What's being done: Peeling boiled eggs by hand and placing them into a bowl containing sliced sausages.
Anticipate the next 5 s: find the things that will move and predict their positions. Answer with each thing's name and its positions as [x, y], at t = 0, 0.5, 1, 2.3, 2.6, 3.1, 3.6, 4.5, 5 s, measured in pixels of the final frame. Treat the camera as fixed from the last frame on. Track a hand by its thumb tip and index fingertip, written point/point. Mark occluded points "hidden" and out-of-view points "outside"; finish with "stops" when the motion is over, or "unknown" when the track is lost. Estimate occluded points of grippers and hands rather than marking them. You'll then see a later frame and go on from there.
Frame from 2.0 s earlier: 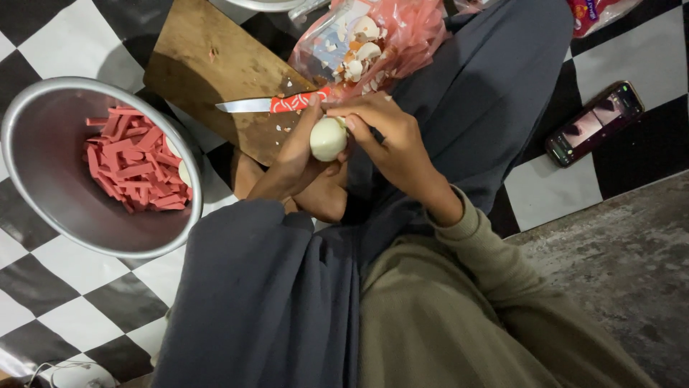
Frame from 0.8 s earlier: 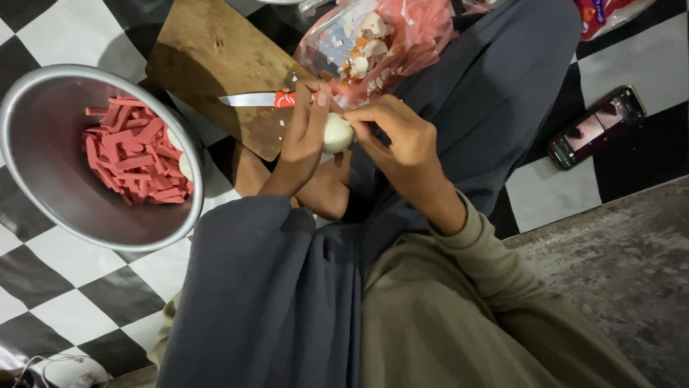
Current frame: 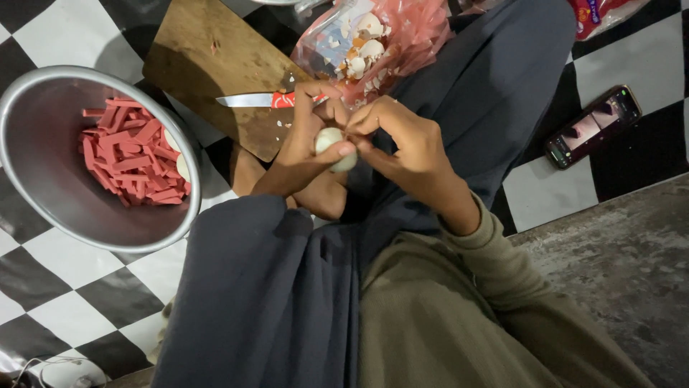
peeled white boiled egg: [336, 149] [346, 154] [332, 141] [290, 114] [143, 106] [157, 122] [140, 113] stops
left hand: [355, 145]/[340, 103] [372, 177]/[340, 105] [368, 144]/[330, 96] [272, 93]/[259, 70] [101, 92]/[81, 94] [128, 109]/[95, 135] [107, 77]/[101, 73] outside unknown
right hand: [347, 133]/[354, 129] [390, 88]/[377, 75] [340, 152]/[345, 132] [392, 90]/[387, 89] [413, 86]/[408, 93] [410, 79]/[404, 84] [407, 66]/[405, 62] [399, 65]/[406, 66] [393, 68]/[400, 67]

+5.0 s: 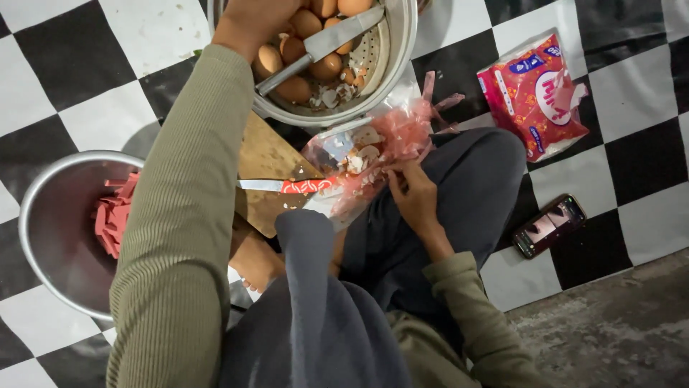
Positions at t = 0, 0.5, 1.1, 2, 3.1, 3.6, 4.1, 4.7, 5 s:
boiled egg: hidden [293, 9] [367, 136] [356, 210] [353, 204] [358, 198] [353, 200] [359, 197] [352, 197]
right hand: [384, 171]/[390, 170] [389, 175]/[387, 169] [417, 161]/[416, 156] [366, 227]/[366, 193] [377, 208]/[361, 187] [394, 187]/[384, 174] [369, 204]/[363, 188] [397, 187]/[382, 178] [367, 201]/[367, 184]

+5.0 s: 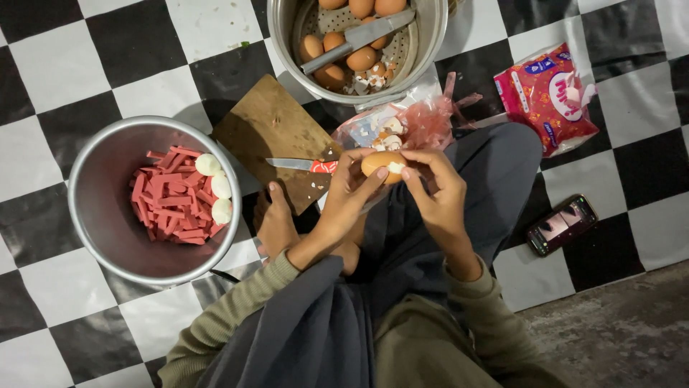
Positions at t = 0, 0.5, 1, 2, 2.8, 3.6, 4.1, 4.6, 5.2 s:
left hand: [384, 171]/[375, 151] [384, 166]/[374, 150] [391, 173]/[371, 151] [392, 174]/[374, 149] [380, 162]/[384, 142] [380, 169]/[380, 149] [374, 164]/[378, 143] [376, 163]/[378, 140] [367, 163]/[373, 145]
right hand: [399, 166]/[399, 152] [415, 161]/[402, 148] [405, 161]/[407, 162] [416, 162]/[415, 164] [402, 163]/[404, 151] [407, 160]/[405, 153] [438, 148]/[418, 143] [407, 162]/[404, 154] [388, 169]/[389, 153]

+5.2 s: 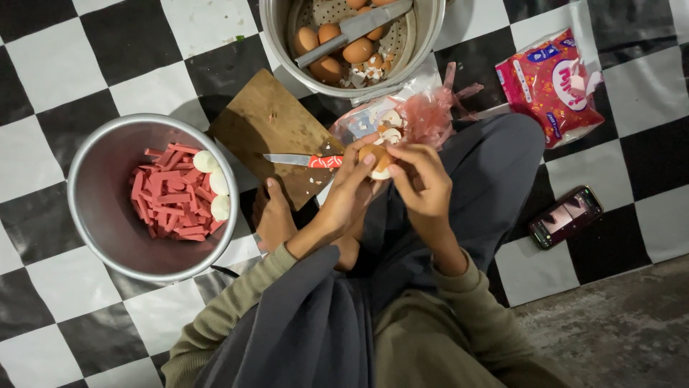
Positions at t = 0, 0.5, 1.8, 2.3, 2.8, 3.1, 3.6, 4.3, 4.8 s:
boiled egg: [376, 163] [377, 167] [372, 166] [374, 186] [376, 180] [377, 178] [372, 178] [378, 184] [379, 187]
left hand: [367, 159]/[373, 140] [371, 158]/[376, 142] [365, 160]/[369, 143] [365, 161]/[369, 161] [368, 163]/[369, 161] [365, 163]/[373, 157] [375, 171]/[367, 153] [376, 182]/[374, 158] [375, 182]/[370, 152]
right hand: [388, 165]/[388, 148] [400, 155]/[391, 151] [404, 153]/[393, 152] [371, 185]/[377, 167] [378, 172]/[377, 165] [393, 156]/[385, 153] [379, 180]/[385, 166] [403, 171]/[397, 145] [391, 183]/[385, 162]

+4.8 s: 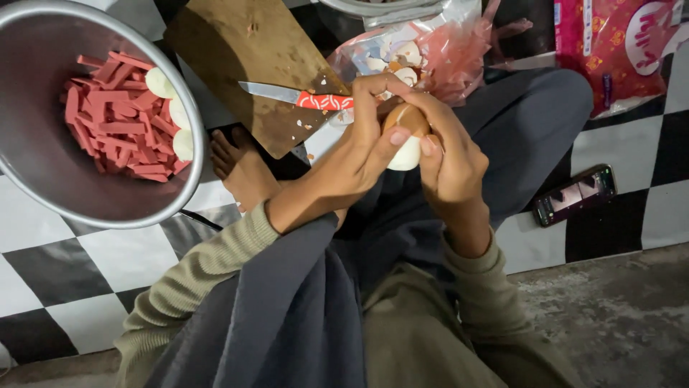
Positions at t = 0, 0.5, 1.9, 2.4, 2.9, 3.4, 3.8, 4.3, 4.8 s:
boiled egg: [405, 137] [405, 134] [413, 132] [427, 137] [414, 143] [376, 121] [381, 128] [427, 121] [418, 116]
left hand: [404, 129]/[399, 83] [401, 128]/[399, 83] [400, 127]/[406, 93] [426, 154]/[420, 85] [428, 154]/[416, 106] [373, 99]/[369, 86] [389, 111]/[393, 85] [434, 163]/[420, 83] [427, 143]/[418, 79]
right hand: [423, 132]/[418, 101] [427, 128]/[416, 96] [457, 112]/[416, 93] [491, 118]/[449, 87] [487, 130]/[472, 88] [439, 75]/[449, 49] [383, 146]/[387, 103] [449, 124]/[439, 89] [445, 102]/[433, 119]

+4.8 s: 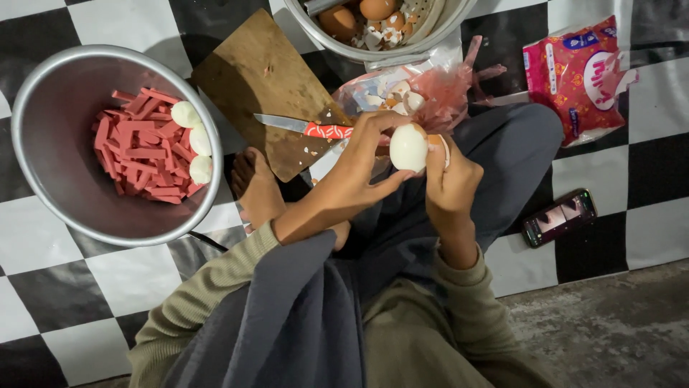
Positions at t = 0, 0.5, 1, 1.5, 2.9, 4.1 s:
boiled egg: [408, 148] [401, 144] [403, 148] [400, 149] [392, 146] [347, 133]
left hand: [416, 170]/[407, 118] [406, 166]/[400, 113] [413, 167]/[410, 121] [404, 168]/[403, 121] [392, 150]/[395, 124] [338, 120]/[360, 106]
right hand: [430, 136]/[421, 150] [408, 143]/[413, 131] [424, 140]/[415, 132] [420, 136]/[415, 135] [415, 136]/[414, 129] [417, 118]/[415, 111]

